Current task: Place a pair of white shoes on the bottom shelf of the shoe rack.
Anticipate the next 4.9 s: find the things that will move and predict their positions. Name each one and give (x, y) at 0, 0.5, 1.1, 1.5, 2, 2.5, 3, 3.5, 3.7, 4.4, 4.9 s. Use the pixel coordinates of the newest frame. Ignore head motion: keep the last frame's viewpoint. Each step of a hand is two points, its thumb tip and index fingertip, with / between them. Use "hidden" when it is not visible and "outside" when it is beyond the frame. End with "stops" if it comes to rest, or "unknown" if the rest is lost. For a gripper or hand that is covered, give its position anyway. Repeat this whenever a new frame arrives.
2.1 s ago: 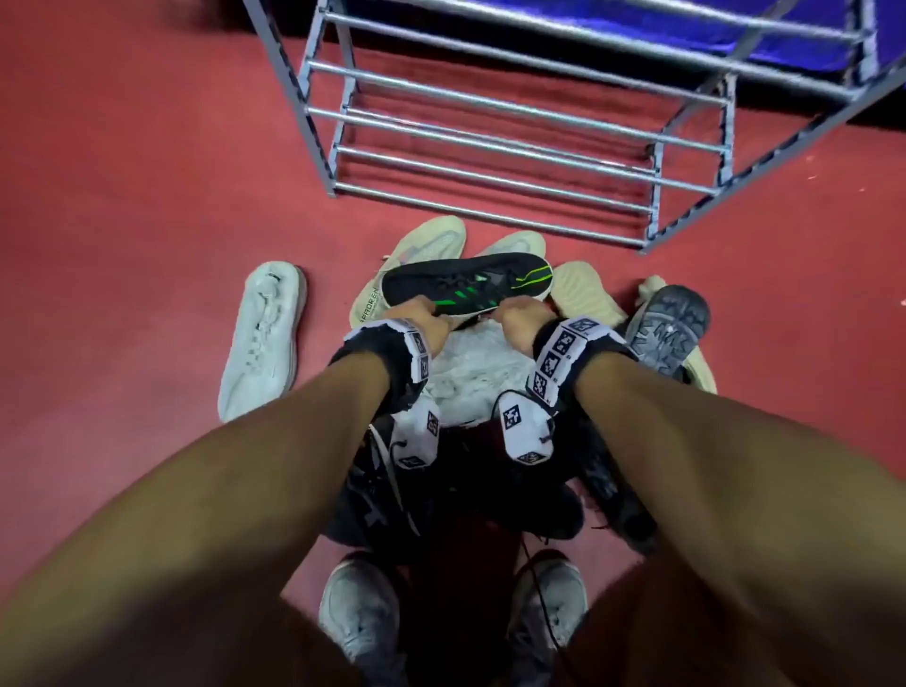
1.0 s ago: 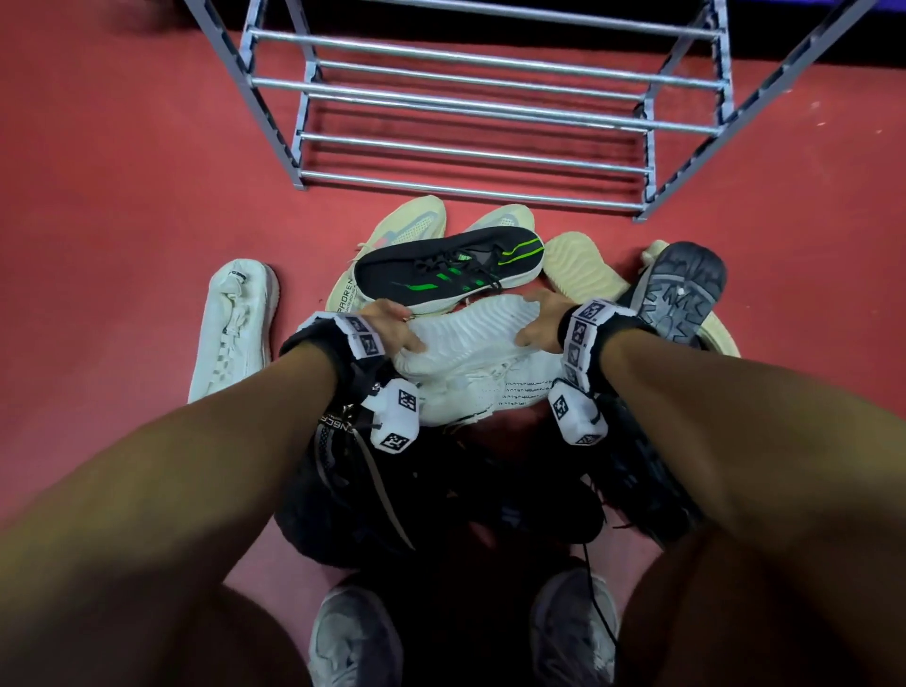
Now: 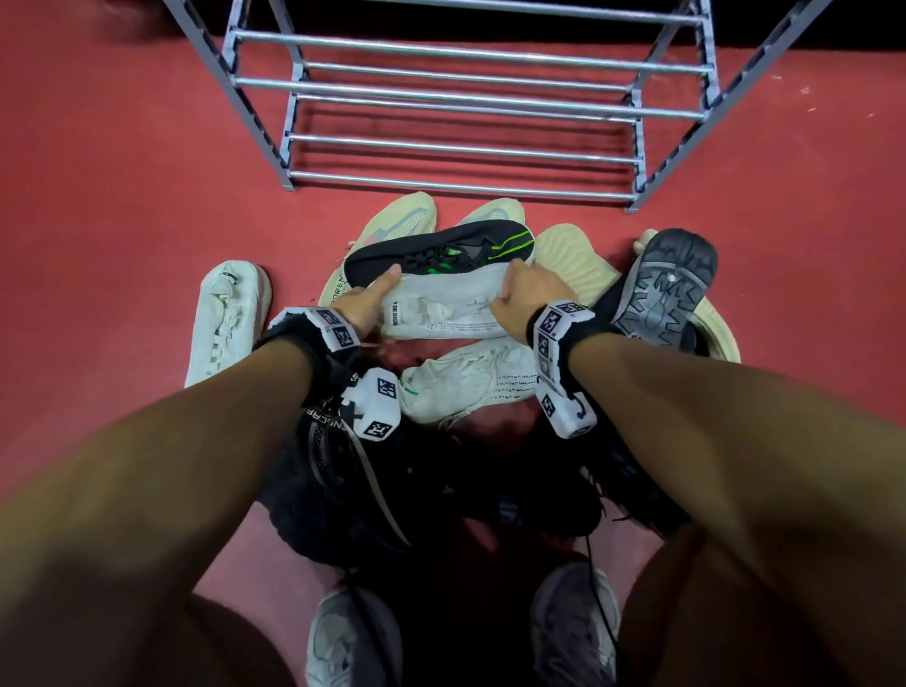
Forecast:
white sneaker: (226, 323) (226, 323) (224, 325) (259, 328) (304, 244) (364, 219) (356, 211) (337, 128) (324, 118) (330, 131) (320, 120)
white sneaker: (444, 305) (431, 325) (455, 311) (451, 315) (413, 277) (443, 229) (440, 216) (405, 151) (394, 146) (401, 147) (388, 123)
left hand: (400, 257)/(395, 307) (367, 309)/(363, 328) (264, 366)/(199, 368) (235, 361)/(203, 358) (280, 278)/(265, 286) (342, 237)/(327, 241) (328, 248)/(325, 223) (310, 175)/(304, 139) (306, 168)/(296, 135) (328, 208)/(311, 164) (323, 192)/(295, 161)
right hand: (500, 297)/(512, 289) (450, 312)/(464, 303) (386, 353)/(368, 314) (431, 341)/(410, 305) (428, 261)/(429, 252) (445, 238)/(453, 227) (464, 230)/(448, 227) (434, 179)/(420, 155) (424, 166)/(409, 153) (421, 212)/(423, 162) (420, 189)/(419, 142)

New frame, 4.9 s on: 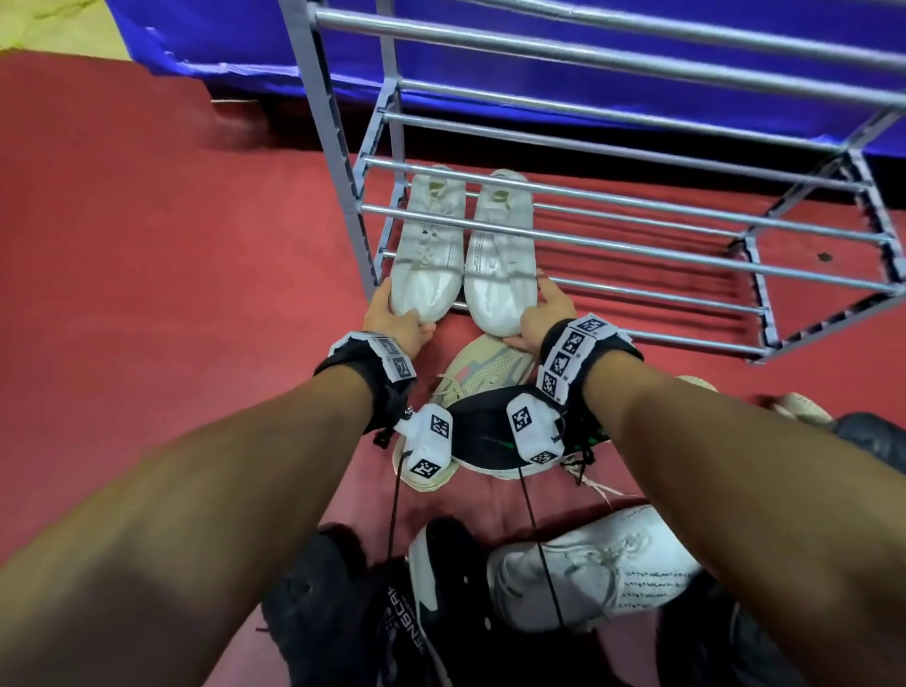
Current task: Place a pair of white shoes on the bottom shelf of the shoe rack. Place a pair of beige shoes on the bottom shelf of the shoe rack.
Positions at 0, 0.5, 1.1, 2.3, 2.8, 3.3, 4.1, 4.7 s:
beige sneaker: (474, 380) (474, 380) (474, 380) (481, 404) (468, 428) (538, 397) (614, 335) (623, 340)
beige sneaker: (601, 351) (601, 351) (601, 351) hidden (541, 418) (605, 374) (675, 324) (689, 331)
black and green sneaker: (493, 429) (493, 429) (518, 434) (571, 518) stops
left hand: (417, 317)/(389, 280) (424, 306)/(405, 296) (556, 414)/(520, 380) (480, 417)/(449, 380) (446, 417)/(452, 387) (506, 395)/(524, 387) (609, 326)/(581, 305) (622, 388)/(596, 338)
right hand: (526, 323)/(526, 273) (511, 315)/(532, 277) (544, 438)/(543, 397) unknown

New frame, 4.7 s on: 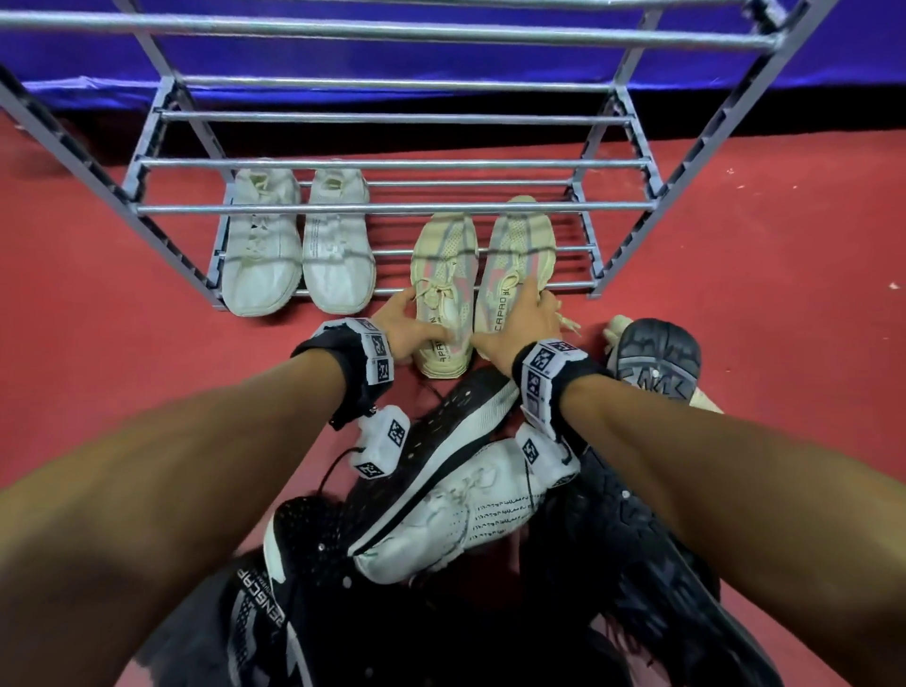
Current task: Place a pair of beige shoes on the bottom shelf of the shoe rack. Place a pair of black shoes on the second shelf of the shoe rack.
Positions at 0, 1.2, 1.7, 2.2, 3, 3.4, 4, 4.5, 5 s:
beige sneaker: (444, 295) (490, 231) stops
beige sneaker: (515, 276) (554, 214) (555, 222) (555, 230) (552, 223) stops
black and green sneaker: (429, 456) (429, 456) (429, 456) (429, 456) (429, 456) (429, 456) (402, 428) (394, 402) (368, 417)
left hand: (452, 340)/(432, 299) (487, 272)/(476, 256) unknown
right hand: (468, 336)/(536, 272) (551, 265)/(589, 241) unknown

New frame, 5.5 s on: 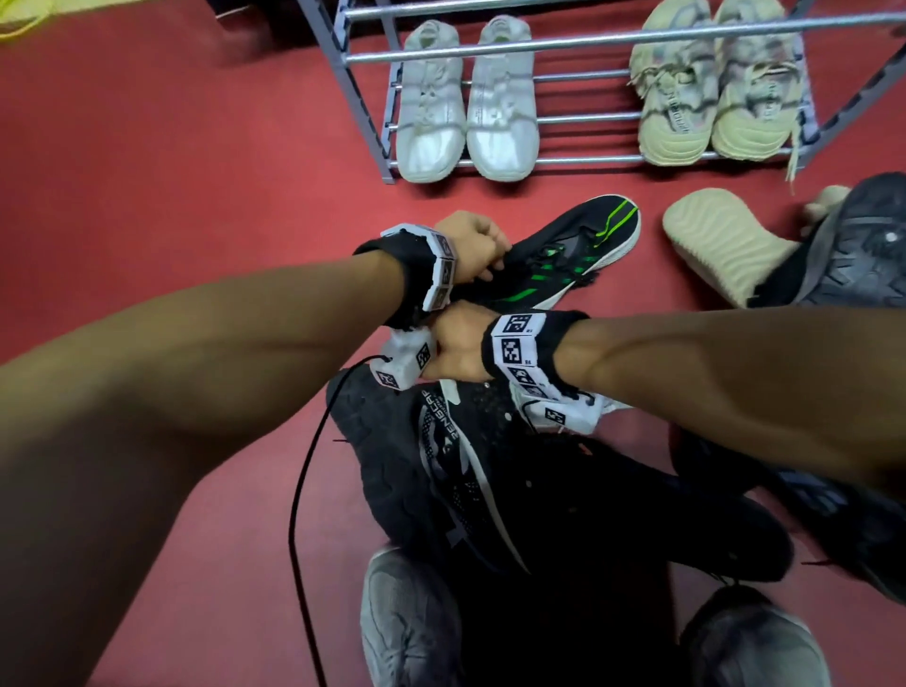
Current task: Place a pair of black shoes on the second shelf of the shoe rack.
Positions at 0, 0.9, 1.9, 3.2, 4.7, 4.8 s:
black and grey patterned sneaker: (460, 475) (460, 475) (460, 475) (460, 475) (470, 260) (476, 257)
black and grey patterned sneaker: (385, 453) (393, 458) (576, 247) (550, 303) (585, 228) (582, 227)
left hand: (496, 254)/(508, 253) (391, 285)/(407, 281) (519, 258)/(518, 264) (443, 292)/(453, 296) (464, 145)/(434, 175) (474, 157)/(454, 174)
right hand: (412, 371)/(431, 362) (352, 398)/(360, 375) (695, 221)/(650, 168) (529, 279)/(528, 264) (591, 221)/(605, 218) (584, 218)/(604, 215)

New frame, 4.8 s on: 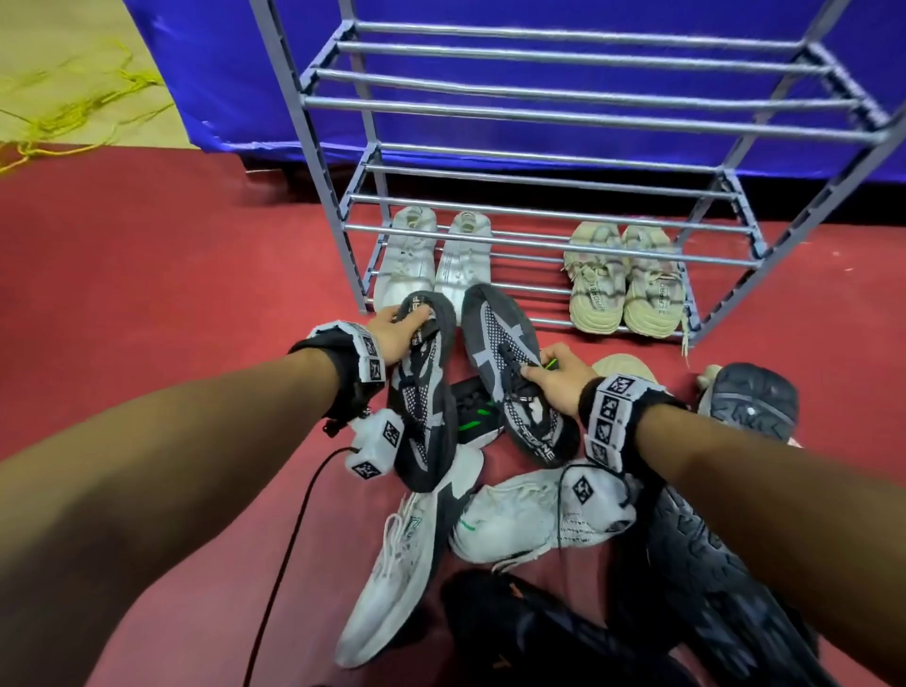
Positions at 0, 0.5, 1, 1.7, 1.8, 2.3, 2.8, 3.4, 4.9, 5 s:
black and grey patterned sneaker: (423, 391) (436, 393) (442, 307) (436, 231) (433, 234) (435, 234) (411, 197) (399, 189) (395, 181) (398, 180)
black and grey patterned sneaker: (518, 374) (507, 398) (518, 336) (509, 234) (508, 238) (508, 238) (484, 198) (468, 197) (464, 187) (464, 187)
left hand: (433, 309)/(417, 319) (429, 391)/(420, 332) (413, 297)/(422, 266) (424, 242)/(412, 220) (420, 246)/(413, 227) (425, 272)/(409, 244) (407, 242)/(387, 204) (402, 242)/(373, 205) (412, 229)/(356, 191) (414, 231)/(360, 185)
right hand: (521, 366)/(537, 366) (514, 367)/(516, 375) (550, 323)/(536, 329) (512, 235)/(514, 227) (510, 231)/(513, 231) (516, 225)/(504, 251) (489, 255)/(495, 198) (464, 237)/(473, 206) (477, 250)/(505, 231) (492, 257)/(511, 244)

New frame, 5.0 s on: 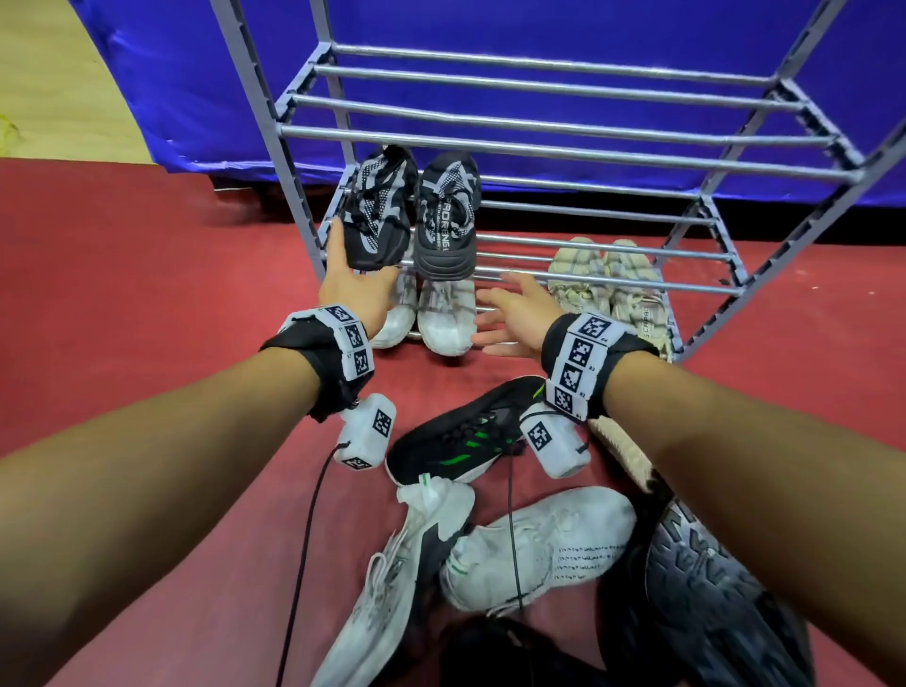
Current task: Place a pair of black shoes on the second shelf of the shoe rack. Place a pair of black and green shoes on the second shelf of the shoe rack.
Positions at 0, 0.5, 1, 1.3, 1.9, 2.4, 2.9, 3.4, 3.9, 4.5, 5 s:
black and green sneaker: (464, 436) (464, 436) (464, 436) (464, 436) (464, 436) (464, 436) (464, 436) (519, 408) (518, 420) (627, 315) (653, 260)
black and green sneaker: (701, 559) (701, 559) (701, 559) (716, 516) (633, 477) (572, 446) (496, 434) (466, 437) (454, 428) (527, 321) (564, 282)
left hand: (398, 262)/(341, 215) (483, 265)/(463, 217) (575, 349)/(573, 334) (619, 365)/(619, 358) (656, 486)/(634, 423) (551, 421)/(545, 416) (488, 396)/(486, 395) (451, 407)/(463, 394) (434, 405)/(460, 365) (476, 310)/(502, 259) (509, 268)/(503, 244)
right hand: (480, 289)/(498, 273) (530, 327)/(535, 319) (637, 352)/(627, 349) (696, 395)/(703, 404) (655, 382)/(652, 399) (622, 377)/(622, 386) (554, 402)/(563, 393) (507, 396)/(542, 409) (553, 395)/(550, 398) (707, 311)/(688, 317) (700, 308)/(694, 304)

